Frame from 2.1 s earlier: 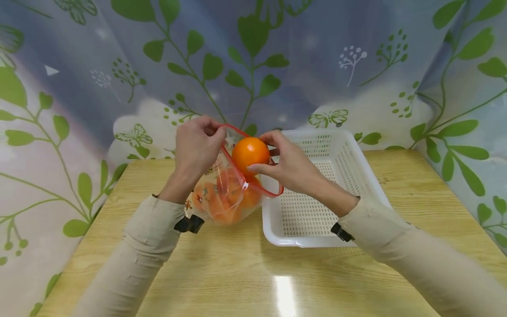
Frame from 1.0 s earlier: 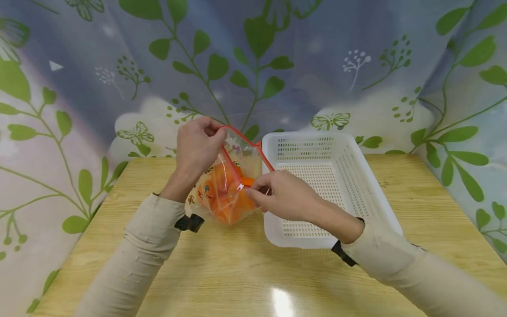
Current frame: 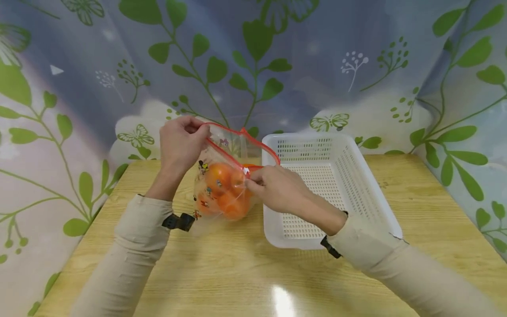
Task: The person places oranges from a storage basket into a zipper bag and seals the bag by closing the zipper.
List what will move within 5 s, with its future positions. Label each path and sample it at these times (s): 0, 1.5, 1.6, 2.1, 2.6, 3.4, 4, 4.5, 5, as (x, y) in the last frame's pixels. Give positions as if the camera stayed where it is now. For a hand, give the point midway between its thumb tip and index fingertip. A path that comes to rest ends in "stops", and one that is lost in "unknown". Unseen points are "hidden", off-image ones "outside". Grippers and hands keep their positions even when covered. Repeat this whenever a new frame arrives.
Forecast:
left hand: (211, 130) (191, 149) (193, 153) (190, 144) (237, 138) (257, 143) (254, 145) (248, 146) (247, 147)
right hand: (250, 190) (245, 135) (246, 137) (250, 140) (254, 143) (261, 146) (258, 150) (257, 150) (254, 150)

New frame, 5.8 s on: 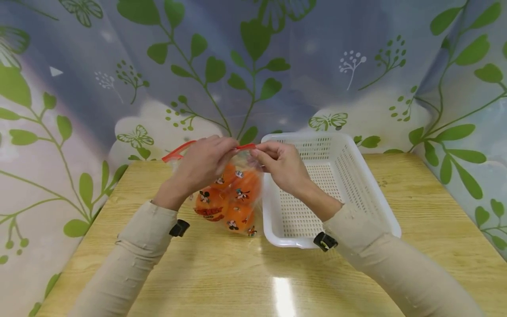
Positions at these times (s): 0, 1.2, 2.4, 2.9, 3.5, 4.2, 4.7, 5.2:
left hand: (239, 153) (227, 152) (213, 157) (209, 158) (200, 160) (192, 163) (184, 165) (176, 168)
right hand: (251, 154) (256, 154) (260, 156) (260, 158) (261, 158) (261, 158) (263, 157) (265, 156)

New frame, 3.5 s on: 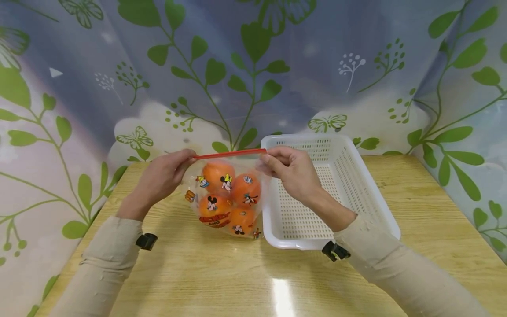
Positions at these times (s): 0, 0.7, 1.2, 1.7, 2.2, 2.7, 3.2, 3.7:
clear Mickey zipper bag with red seal: (226, 192) (225, 192) (225, 192) (225, 191) (221, 189) (207, 207) (216, 202) (217, 200)
orange: (219, 177) (217, 179) (218, 178) (218, 177) (211, 179) (197, 194) (208, 189) (211, 193)
left hand: (200, 162) (192, 164) (184, 166) (176, 169) (158, 165) (146, 171) (169, 160) (196, 183)
right hand: (261, 159) (261, 159) (263, 159) (265, 157) (265, 155) (257, 158) (257, 149) (219, 192)

